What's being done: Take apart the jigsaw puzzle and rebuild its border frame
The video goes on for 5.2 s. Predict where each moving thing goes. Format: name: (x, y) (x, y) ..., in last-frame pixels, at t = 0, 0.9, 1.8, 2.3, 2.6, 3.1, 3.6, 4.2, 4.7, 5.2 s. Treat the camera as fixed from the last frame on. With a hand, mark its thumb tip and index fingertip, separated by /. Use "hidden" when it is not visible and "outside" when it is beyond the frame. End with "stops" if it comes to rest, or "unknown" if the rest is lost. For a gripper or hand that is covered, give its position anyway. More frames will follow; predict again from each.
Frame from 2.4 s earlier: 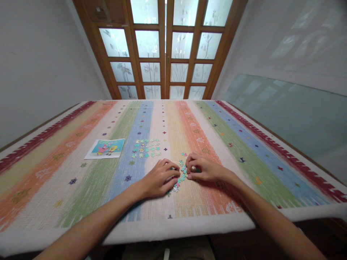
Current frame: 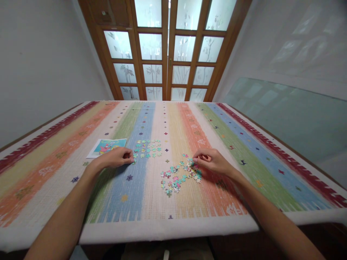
turquoise puzzle piece: hidden hidden hidden hidden hidden hidden hidden (194, 171) (178, 178) (142, 160)
left hand: (136, 162)/(129, 163) (169, 172)/(167, 176) (180, 186)/(181, 184) (180, 186)/(182, 183) (180, 185)/(182, 183) (180, 185)/(182, 183) (179, 185)/(181, 183) (179, 184)/(182, 182) (176, 178)/(176, 180) (140, 159)/(140, 163)
right hand: (193, 160)/(195, 163) (191, 180)/(191, 180) (194, 174)/(192, 173) (195, 176)/(194, 173) (189, 173)/(190, 174) (197, 170)/(196, 169) (196, 169)/(196, 170) (195, 172)/(198, 172) (182, 180)/(183, 181) (193, 163)/(194, 166)

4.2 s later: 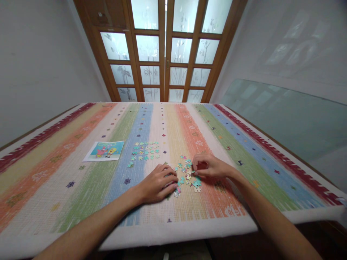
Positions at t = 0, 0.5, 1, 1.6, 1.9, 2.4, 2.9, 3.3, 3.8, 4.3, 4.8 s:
turquoise puzzle piece: (192, 173) (177, 181) (140, 163) (138, 165) stops
turquoise puzzle piece: hidden hidden hidden hidden hidden hidden (190, 168) (184, 168) (176, 178) (145, 164) (146, 165)
left hand: (177, 186)/(180, 185) (174, 180)/(175, 182) (138, 161)/(137, 166) (134, 166)/(134, 172) (128, 164)/(127, 168) (127, 165)/(127, 169) (126, 166)/(127, 169) (140, 162)/(140, 164) (173, 181)/(171, 186) (145, 162)/(139, 165) (145, 163)/(142, 165)
right hand: (193, 173)/(196, 173) (180, 182)/(181, 183) (191, 165)/(192, 168) (191, 168)/(189, 167) (192, 170)/(191, 170) (199, 169)/(199, 171) (193, 169)/(192, 171) (187, 168)/(185, 170) (179, 181)/(179, 183) (192, 159)/(194, 163) (196, 165)/(197, 165)

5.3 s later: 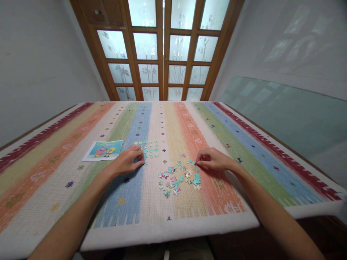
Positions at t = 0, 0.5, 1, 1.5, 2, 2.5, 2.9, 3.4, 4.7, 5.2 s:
left hand: (144, 161)/(141, 163) (144, 162)/(141, 163) (144, 162)/(142, 164) (163, 185)/(161, 184) (168, 184)/(164, 184) (167, 183)/(164, 184) (167, 183)/(164, 184) (168, 183)/(164, 185) (189, 195)/(187, 194) (196, 186)/(193, 188)
right hand: (197, 163)/(199, 165) (200, 156)/(198, 159) (197, 160)/(193, 165) (196, 170)/(196, 169) (197, 178)/(193, 176) (199, 176)/(199, 175) (201, 173)/(198, 175) (199, 170)/(195, 173) (198, 183)/(196, 180) (199, 181)/(200, 179)

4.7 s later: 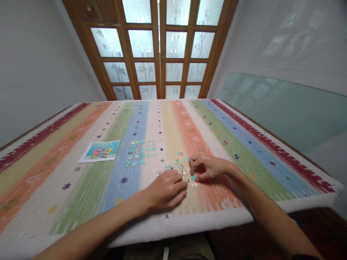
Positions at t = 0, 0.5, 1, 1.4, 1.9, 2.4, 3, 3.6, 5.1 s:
dark multicolored puzzle piece: hidden (195, 181) (150, 160) (151, 161) (150, 161) hidden hidden hidden hidden
turquoise puzzle piece: (193, 178) (196, 176) (191, 177) (175, 168) (156, 160) stops
left hand: (187, 192)/(185, 192) (194, 184)/(191, 186) (148, 157)/(147, 160) (150, 160)/(149, 162) (148, 161)/(148, 162) (149, 160)/(150, 162) (161, 175)/(159, 177) (162, 179)/(163, 178) (161, 174)/(161, 177)
right hand: (196, 180)/(194, 178) (197, 178)/(197, 176) (195, 177)/(195, 177) (177, 170)/(177, 169) (158, 160)/(156, 161) (160, 157)/(158, 158) (193, 147)/(192, 148) (192, 152)/(190, 155) (182, 166)/(176, 165)

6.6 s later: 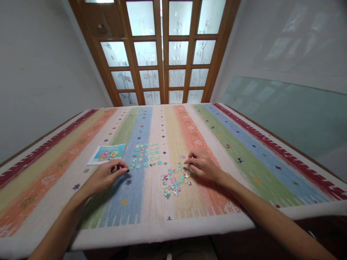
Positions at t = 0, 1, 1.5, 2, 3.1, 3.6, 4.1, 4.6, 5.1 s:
pile of loose puzzle pieces: (175, 180) (175, 180) (181, 182) (187, 178) (182, 180) (177, 181) (176, 175) (181, 174) (192, 162)
left hand: (126, 168)/(125, 171) (148, 182)/(151, 177) (184, 190)/(180, 167) (191, 183)/(186, 163) (186, 194)/(185, 162) (154, 154)/(159, 149) (140, 153)/(146, 150) (145, 158)/(151, 156) (141, 155)/(147, 154)
right hand: (188, 164)/(184, 167) (185, 174)/(177, 161) (188, 177)/(179, 160) (198, 158)/(187, 151) (192, 159)/(182, 154) (170, 182)/(168, 162) (171, 185)/(162, 174) (177, 182)/(169, 173) (194, 158)/(189, 151)

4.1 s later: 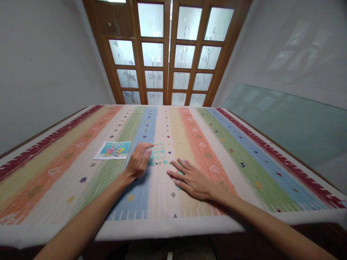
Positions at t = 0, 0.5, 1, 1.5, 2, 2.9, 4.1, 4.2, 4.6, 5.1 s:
pile of loose puzzle pieces: (183, 174) (187, 174) (196, 164) (203, 156) (209, 149) (214, 149) stops
left hand: (149, 151)/(154, 148) (153, 156)/(158, 154) (150, 153)/(155, 152) (136, 144)/(141, 144) (135, 143)/(141, 145) (148, 142)/(151, 138) (160, 164)/(163, 163) (159, 164)/(161, 165) (160, 167)/(165, 164) (161, 166)/(165, 163)
right hand: (176, 183)/(168, 173) (183, 182)/(174, 172) (199, 159)/(193, 152) (205, 149)/(199, 144) (207, 147)/(202, 142) (192, 160)/(185, 153) (192, 166)/(184, 162) stops

